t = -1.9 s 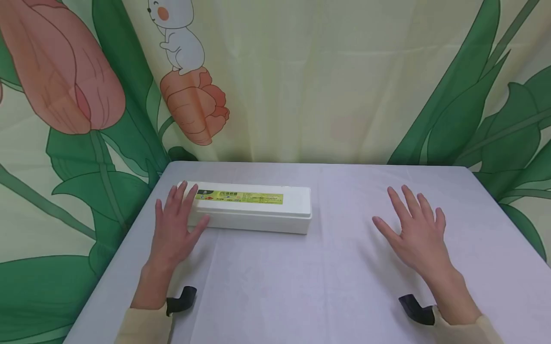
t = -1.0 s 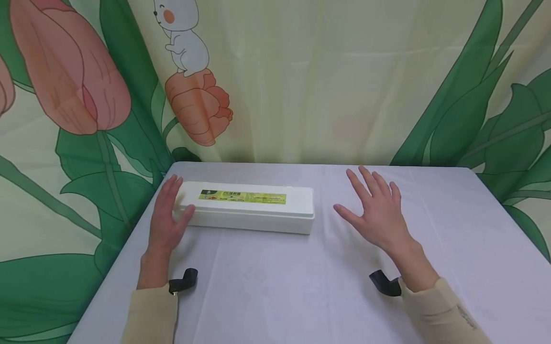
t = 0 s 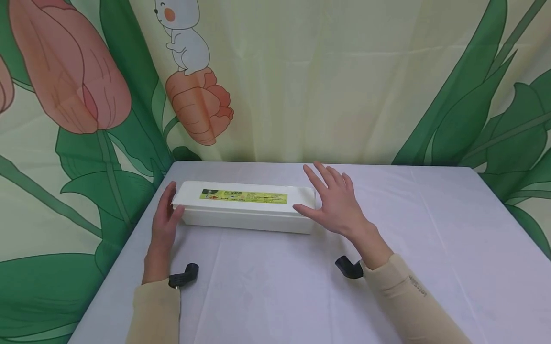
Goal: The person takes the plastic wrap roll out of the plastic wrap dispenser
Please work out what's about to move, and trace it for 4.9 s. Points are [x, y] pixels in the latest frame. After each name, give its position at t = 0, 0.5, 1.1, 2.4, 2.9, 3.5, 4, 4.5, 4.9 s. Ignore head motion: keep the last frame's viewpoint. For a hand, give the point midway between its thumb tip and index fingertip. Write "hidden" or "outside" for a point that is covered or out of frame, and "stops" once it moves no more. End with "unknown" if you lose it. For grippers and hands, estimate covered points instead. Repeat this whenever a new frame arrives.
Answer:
white dispenser lid with yellow-green label: [246, 198] [246, 198] [246, 198] [246, 197] [246, 197] [252, 190] [279, 186] [307, 186] [330, 190]
left hand: [180, 193] [180, 195] [191, 203] [194, 208] [193, 206] [192, 198] [196, 195] [201, 194] [202, 194]
right hand: [304, 187] [285, 191] [276, 197] [274, 203] [275, 203] [288, 199] [316, 199] [345, 202] [368, 209]

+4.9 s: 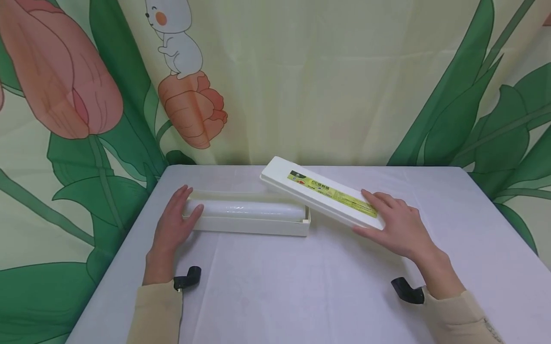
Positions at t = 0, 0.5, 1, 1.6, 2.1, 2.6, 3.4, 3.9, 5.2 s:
white dispenser lid with yellow-green label: [325, 192] [345, 196] [366, 200] [376, 206] [380, 208] [378, 214] [379, 226] stops
right hand: [362, 210] [383, 216] [398, 222] [408, 227] [411, 229] [407, 241] [402, 258] [400, 257] [354, 205]

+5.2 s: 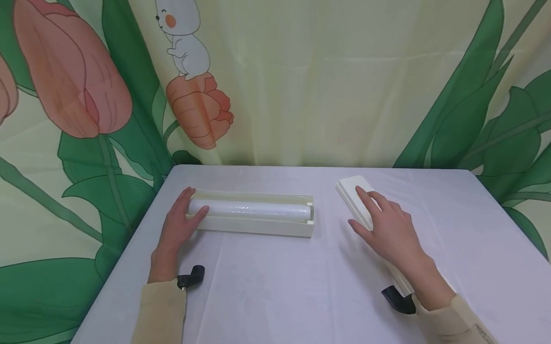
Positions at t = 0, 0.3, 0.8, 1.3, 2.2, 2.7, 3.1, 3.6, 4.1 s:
right hand: [359, 206] [345, 199] [308, 193] [286, 199] [281, 212] [280, 213] [278, 206] [277, 207] [283, 207]

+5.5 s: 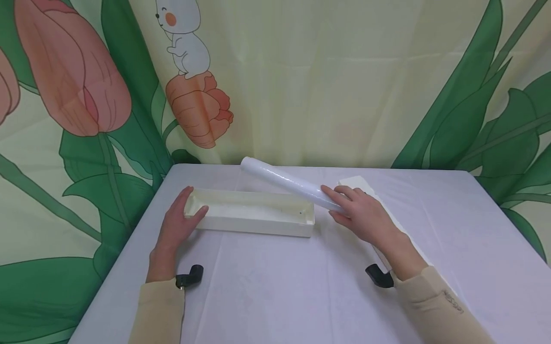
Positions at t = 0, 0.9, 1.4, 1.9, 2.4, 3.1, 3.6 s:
plastic wrap roll: [300, 186] [346, 196] [356, 203] [351, 207] [343, 217] [339, 220] [339, 221]
right hand: [332, 203] [373, 213] [385, 221] [382, 232] [366, 248] [358, 255] [357, 256]

